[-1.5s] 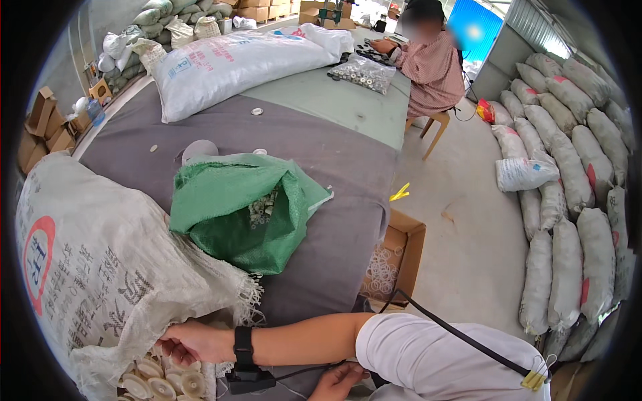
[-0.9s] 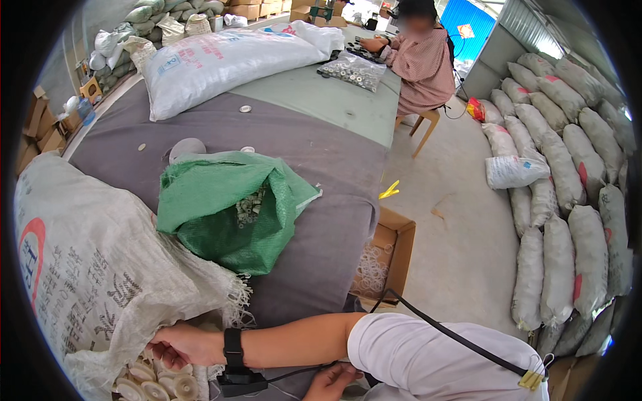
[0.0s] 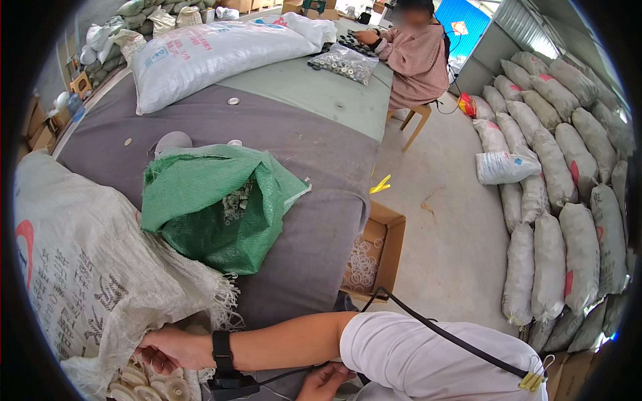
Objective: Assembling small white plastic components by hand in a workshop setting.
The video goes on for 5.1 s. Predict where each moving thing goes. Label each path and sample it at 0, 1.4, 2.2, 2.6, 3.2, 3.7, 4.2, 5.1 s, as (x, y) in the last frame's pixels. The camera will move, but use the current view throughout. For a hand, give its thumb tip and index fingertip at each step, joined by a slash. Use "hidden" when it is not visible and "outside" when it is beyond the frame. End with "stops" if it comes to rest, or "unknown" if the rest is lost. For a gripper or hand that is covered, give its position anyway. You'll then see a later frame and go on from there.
white round plastic lid: hidden hidden (141, 400) outside (158, 400) (149, 399) (154, 400) (158, 400)
translucent silicone ring: hidden hidden hidden hidden (138, 368) (180, 389) (181, 394) hidden
left hand: (343, 369)/(351, 371) (299, 391)/(302, 375) (148, 400)/(149, 395) outside/(141, 388) outside/(137, 376) outside/(142, 387) outside/(138, 385) outside/(137, 388)
right hand: (139, 343)/(141, 353) (152, 360)/(153, 354) (151, 390)/(146, 383) outside/(159, 395) (135, 350)/(138, 353) (151, 388)/(153, 386) (155, 397)/(162, 400) (164, 397)/(165, 394)

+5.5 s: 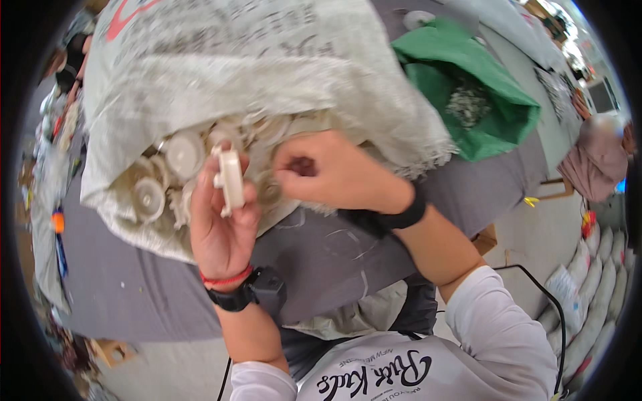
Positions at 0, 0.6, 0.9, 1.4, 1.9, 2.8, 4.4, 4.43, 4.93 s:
white round plastic lid: (231, 180) (248, 166) (267, 162) (265, 158) (250, 158) (310, 255) hidden hidden hidden
white round plastic lid: hidden hidden hidden hidden hidden hidden (239, 175) (240, 174) (211, 232)
translucent silicone ring: hidden (323, 192) (317, 180) (307, 159) (316, 174) (337, 204) (320, 232) stops
left hand: (197, 177)/(221, 144) (242, 166)/(239, 142) (274, 173)/(256, 139) (255, 170)/(248, 140) (243, 166)/(229, 140) (183, 173)/(214, 140) (237, 174)/(231, 157) (235, 174)/(230, 157) (207, 194)/(205, 156)
right hand: (288, 183)/(288, 180) (304, 210)/(299, 204) (286, 185)/(279, 170) (282, 168)/(286, 155) (300, 232)/(296, 222) (308, 255)/(311, 239) (268, 171)/(278, 162) (268, 173)/(278, 164) (270, 187)/(274, 196)

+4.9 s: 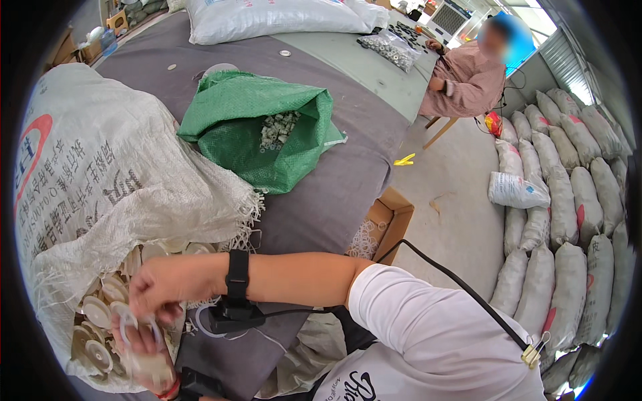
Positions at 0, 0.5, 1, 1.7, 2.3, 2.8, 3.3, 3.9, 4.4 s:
white round plastic lid: (146, 363) (105, 337) (114, 321) (147, 315) (142, 312) (107, 314) (136, 302) (109, 325) (109, 330)
translucent silicone ring: (140, 332) (143, 301) (213, 323) stops
small white pin with spring: hidden hidden hidden hidden (147, 306) (110, 314) (165, 290) (226, 363) (226, 363)
left hand: (124, 337)/(109, 307) (101, 342)/(94, 316) (108, 329)/(108, 306) (135, 321)/(131, 287) (127, 321)/(133, 292) (111, 325)/(96, 302) (144, 308)/(126, 290) (100, 330)/(102, 313) (94, 335)/(97, 316)
right hand: (139, 320)/(150, 322) (129, 277)/(135, 278) (186, 318)/(186, 309) (144, 298)/(153, 306) (141, 293)/(143, 301) (143, 288)/(146, 297) (148, 274)/(147, 299) (157, 324)/(170, 333) (180, 345)/(160, 343)

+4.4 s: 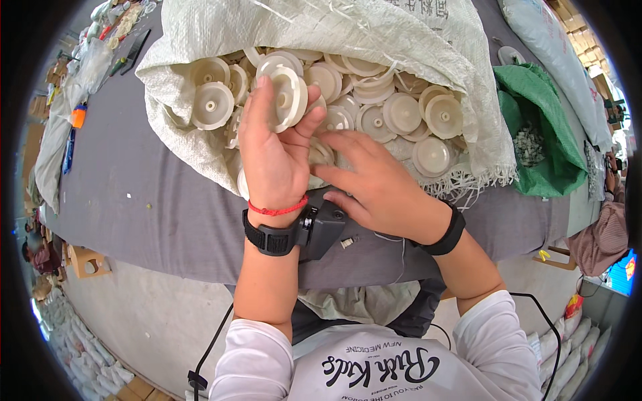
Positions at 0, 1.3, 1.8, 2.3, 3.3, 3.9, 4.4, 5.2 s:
white round plastic lid: (284, 99) (326, 136) (344, 153) (364, 174) (358, 179) (323, 142) (328, 141) (339, 136)
white round plastic lid: (377, 122) (386, 120) (392, 131) (378, 130) (378, 133) (329, 86) (332, 87) (361, 103)
small white pin with spring: hidden hidden hidden hidden (376, 132) (324, 87) (331, 88) (384, 135)
left hand: (259, 83)/(284, 76) (331, 101)/(332, 95) (401, 139)/(392, 117) (375, 124)/(386, 114) (370, 125)/(383, 115) (296, 89)/(337, 80) (310, 85)/(345, 84) (359, 115)/(353, 97)
right hand: (336, 190)/(324, 167) (404, 114)/(403, 91) (414, 121)/(415, 101) (414, 116)/(390, 112) (397, 128)/(385, 132) (357, 178)/(363, 172) (364, 160)/(360, 153) (399, 101)/(362, 115)

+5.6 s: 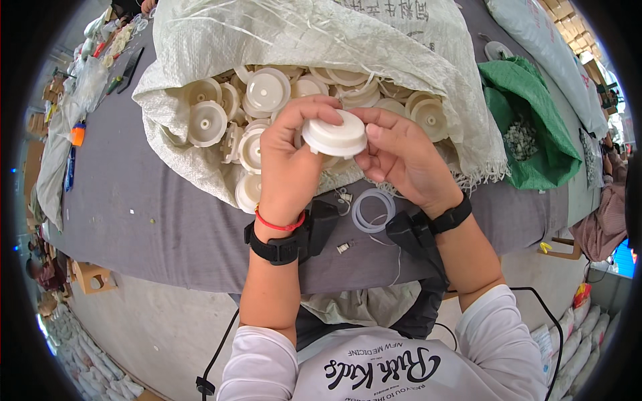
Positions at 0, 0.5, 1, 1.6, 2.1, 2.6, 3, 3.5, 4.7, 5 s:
white round plastic lid: (326, 156) (342, 157) (341, 184) (302, 146) (304, 308) hidden hidden hidden hidden hidden
white round plastic lid: (334, 133) (349, 119) (351, 145) (290, 111) (275, 278) (341, 288) (345, 265) hidden hidden hidden
translucent silicone ring: (373, 212) (373, 212) (373, 212) (373, 212) (381, 206) (410, 216) (498, 276) hidden hidden hidden
translucent silicone ring: (375, 209) (375, 209) (375, 209) (375, 209) (382, 203) (413, 212) (498, 275) hidden hidden hidden
translucent silicone ring: hidden hidden (367, 124) (420, 101) (385, 198) (419, 209) (498, 273) hidden hidden hidden
left hand: (331, 132)/(337, 118) (360, 128)/(348, 112) (343, 137)/(354, 95) (264, 104)/(304, 87) (247, 263)/(291, 265) (342, 281)/(348, 277) (347, 261)/(343, 248) (348, 266)/(340, 251) (312, 251)/(308, 248) (357, 298)/(368, 300)
right hand: (371, 127)/(346, 119) (373, 126)/(379, 118) (394, 145)/(386, 148) (440, 96)/(427, 84) (389, 196)/(387, 180) (428, 206)/(422, 203) (508, 275)/(502, 274) (506, 270)/(498, 268) (347, 202)/(359, 185) (343, 189)/(354, 182)

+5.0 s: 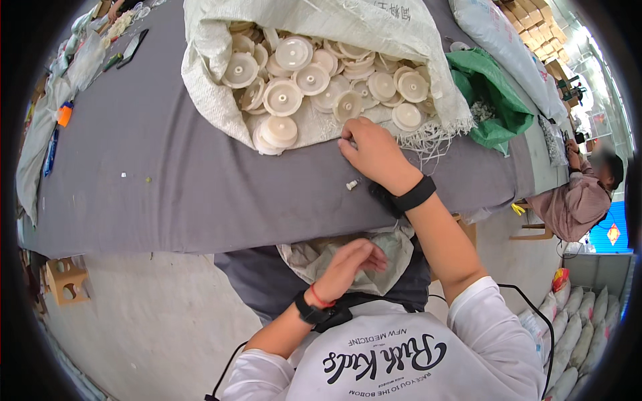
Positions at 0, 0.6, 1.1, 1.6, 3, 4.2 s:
small white pin with spring: (351, 184) (350, 219) (349, 247) (348, 246) (475, 130) hidden
small white pin with spring: hidden hidden (352, 246) (350, 245) (468, 130) hidden
small white pin with spring: hidden hidden (346, 247) (345, 246) (465, 130) hidden
left hand: (362, 245)/(372, 248) (346, 234)/(362, 230) (347, 233)/(367, 230) (344, 233)/(363, 230) (356, 193)/(350, 179) (338, 192)/(320, 164)
right hand: (343, 144)/(352, 139) (352, 235)/(355, 223) (355, 175)/(360, 170) (359, 229)/(358, 219) (484, 124)/(466, 110) (370, 184)/(375, 157)

